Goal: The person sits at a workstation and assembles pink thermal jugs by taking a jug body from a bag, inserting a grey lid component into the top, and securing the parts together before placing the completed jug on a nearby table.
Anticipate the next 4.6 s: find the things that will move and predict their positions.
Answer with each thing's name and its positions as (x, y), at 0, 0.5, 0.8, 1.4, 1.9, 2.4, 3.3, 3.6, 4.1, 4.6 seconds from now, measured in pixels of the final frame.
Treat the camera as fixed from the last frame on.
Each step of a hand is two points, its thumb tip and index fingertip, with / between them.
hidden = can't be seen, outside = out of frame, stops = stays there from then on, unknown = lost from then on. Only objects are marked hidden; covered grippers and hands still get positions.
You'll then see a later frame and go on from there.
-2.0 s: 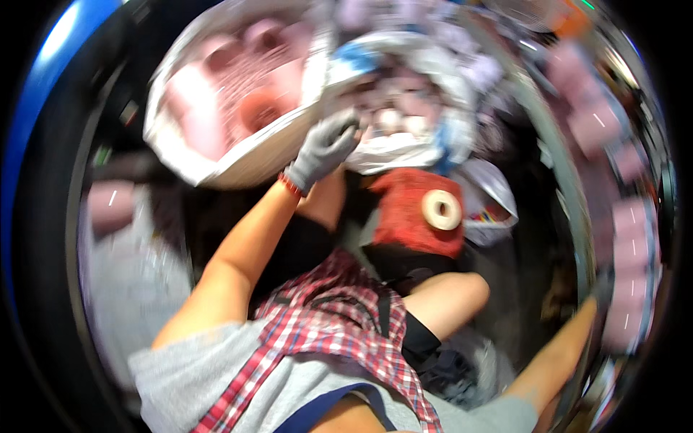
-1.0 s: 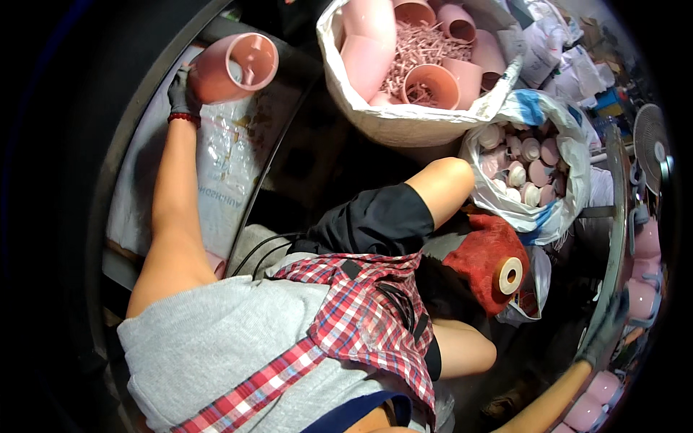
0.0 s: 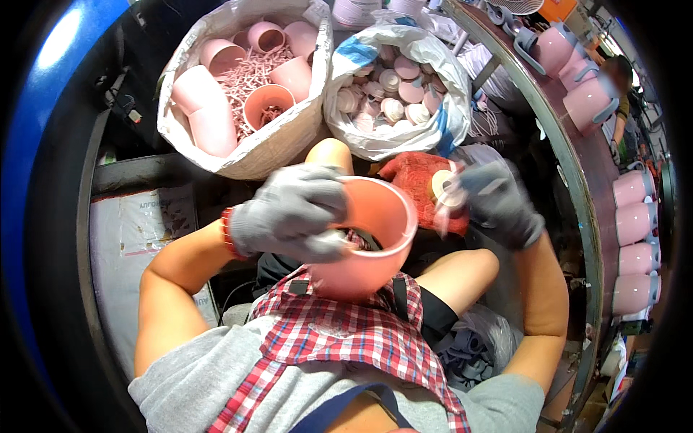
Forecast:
pink jug body: (363, 238) (381, 241) (419, 257) (396, 251) (410, 233) (376, 242) (373, 258) (375, 266) stops
grey jug lid with handle: hidden hidden hidden hidden hidden (472, 363) (420, 226) (414, 231) (408, 232) (404, 221)
left hand: (338, 247)/(315, 225) (348, 197)/(357, 201) (339, 178)/(358, 181) (317, 168)/(341, 173) (384, 212)/(418, 189) (383, 237)/(406, 190) (352, 269)/(399, 194) (353, 270)/(396, 205) (346, 277)/(392, 213) (399, 238)/(413, 192)
right hand: (462, 192)/(450, 195) (455, 116)/(452, 91) (524, 267)/(526, 248) (435, 371)/(444, 374) (441, 368)/(445, 371) (468, 374)/(480, 374) (454, 264)/(472, 228) (447, 262)/(454, 236) (445, 260)/(451, 234) (432, 240)/(431, 217)

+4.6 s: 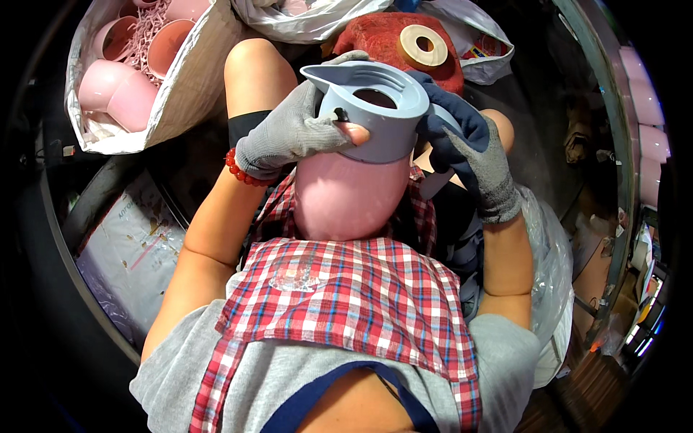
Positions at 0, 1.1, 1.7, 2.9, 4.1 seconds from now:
pink jug body: (349, 193) (349, 196) (356, 107) (418, 32) outside
grey jug lid with handle: (374, 108) (374, 122) (330, 18) (430, 5) outside
round wooden ring block: (422, 47) (422, 47) (412, 51) outside hidden
left hand: (371, 142)/(375, 61) (373, 175)/(378, 68) (301, 56)/outside (424, 53)/outside outside
right hand: (425, 127)/(415, 91) (428, 142)/(418, 97) (408, 53)/(432, 20) outside (559, 10)/outside

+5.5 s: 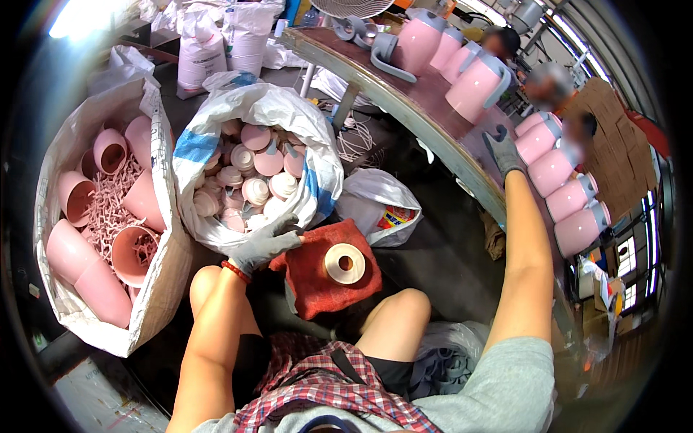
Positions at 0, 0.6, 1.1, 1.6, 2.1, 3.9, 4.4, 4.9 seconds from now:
pink jug body: hidden hidden hidden hidden hidden (162, 420) (153, 429) outside
pink plastic sprue: hidden hidden hidden hidden hidden hidden (128, 394) (252, 413)
left hand: (299, 240)/(297, 221) (280, 277)/(276, 273) (285, 276)/(278, 269) (285, 279)/(278, 270) (286, 278)/(279, 274) (130, 389)/(120, 390) (143, 403)/(135, 408) outside
right hand: (485, 130)/(495, 129) (521, 206)/(527, 214) (520, 200)/(532, 197) (524, 202)/(532, 204) (524, 202)/(531, 206) (539, 191)/(542, 184) (426, 194)/(397, 175) (263, 421)/(248, 383)

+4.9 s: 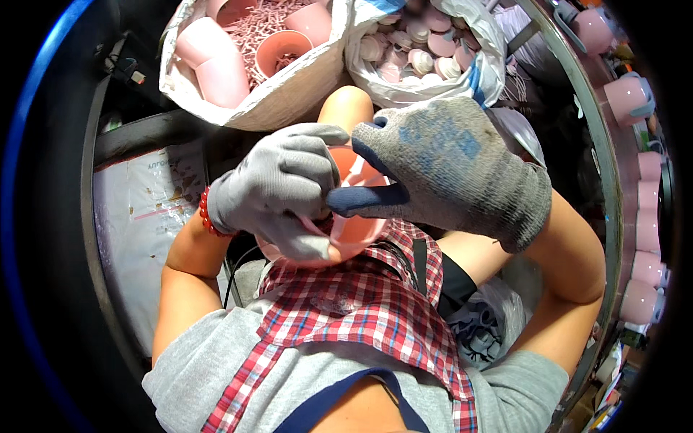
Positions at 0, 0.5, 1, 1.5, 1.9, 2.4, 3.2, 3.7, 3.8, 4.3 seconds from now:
pink jug body: (325, 222) (350, 211) (299, 195) (310, 199) (311, 190) (392, 196) (404, 207) (426, 196) (422, 202) (423, 229)
pink plastic sprue: (352, 184) (381, 194) (540, 153) hidden hidden hidden hidden hidden hidden hidden
left hand: (331, 245)/(296, 212) (331, 251)/(285, 221) (306, 242)/(259, 217) (280, 170)/(282, 98) (264, 208)/(327, 119) (379, 132)/(397, 114) (381, 194)/(406, 135) (391, 214)/(424, 125) (393, 202)/(422, 126) (389, 245)/(436, 162)
right hand: (354, 203)/(377, 148) (432, 221)/(458, 197) (569, 169)/(562, 153) (341, 27)/(322, 1) (535, 176)/(527, 154) (496, 351)/(500, 353) (432, 336)/(440, 340) (475, 354)/(473, 346) (496, 360)/(496, 351) (569, 301)/(565, 187)

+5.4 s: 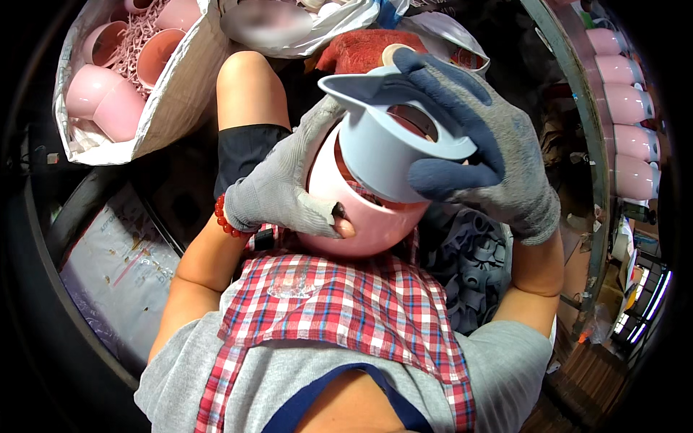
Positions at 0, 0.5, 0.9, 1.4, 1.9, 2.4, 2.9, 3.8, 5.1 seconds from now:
pink jug body: (357, 211) (353, 212) (349, 216) (351, 216) (349, 219) (342, 224) (344, 230) (339, 230) (338, 229)
grey jug lid with handle: (395, 132) (381, 136) (372, 140) (369, 142) (364, 150) (354, 149) (354, 155) (352, 158) (348, 143)
left hand: (345, 246)/(349, 96) (347, 241)/(349, 109) (343, 246)/(348, 119) (342, 242)/(349, 119) (336, 243)/(346, 126) (318, 244)/(345, 128) (318, 241)/(355, 141) (310, 234)/(350, 126) (348, 213)/(343, 75)
right hand: (413, 194)/(418, 65) (387, 193)/(398, 82) (378, 203)/(383, 100) (379, 193)/(384, 104) (375, 203)/(384, 118) (379, 207)/(376, 110) (371, 212)/(370, 130) (372, 209)/(374, 130) (374, 201)/(372, 118)

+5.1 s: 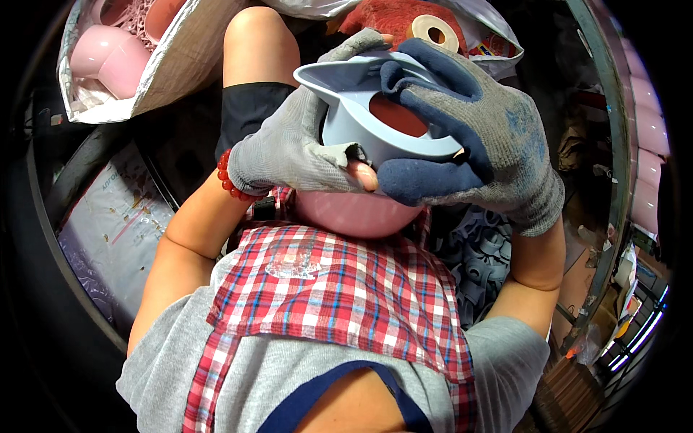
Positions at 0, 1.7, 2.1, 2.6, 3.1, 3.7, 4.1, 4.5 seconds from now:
round wooden ring block: (434, 36) (434, 36) (522, 10) hidden outside (470, 6) (459, 36) (459, 36)
pink jug body: (355, 210) (372, 186) (420, 41) (445, 37) (431, 36) (382, 105) (347, 162) (389, 201)
grey jug lid with handle: (379, 110) (377, 81) outside outside (454, 7) outside (372, 66) (464, 133)
left hand: (370, 193)/(379, 33) (367, 164)/(345, 14) (430, 16)/outside (473, 40)/outside (430, 54)/outside (320, 95)/(352, 8) (296, 165)/(332, 65) (360, 233)/(418, 80)
right hand: (400, 182)/(410, 86) (459, 32)/(464, 4) (408, 46)/(431, 15) unknown

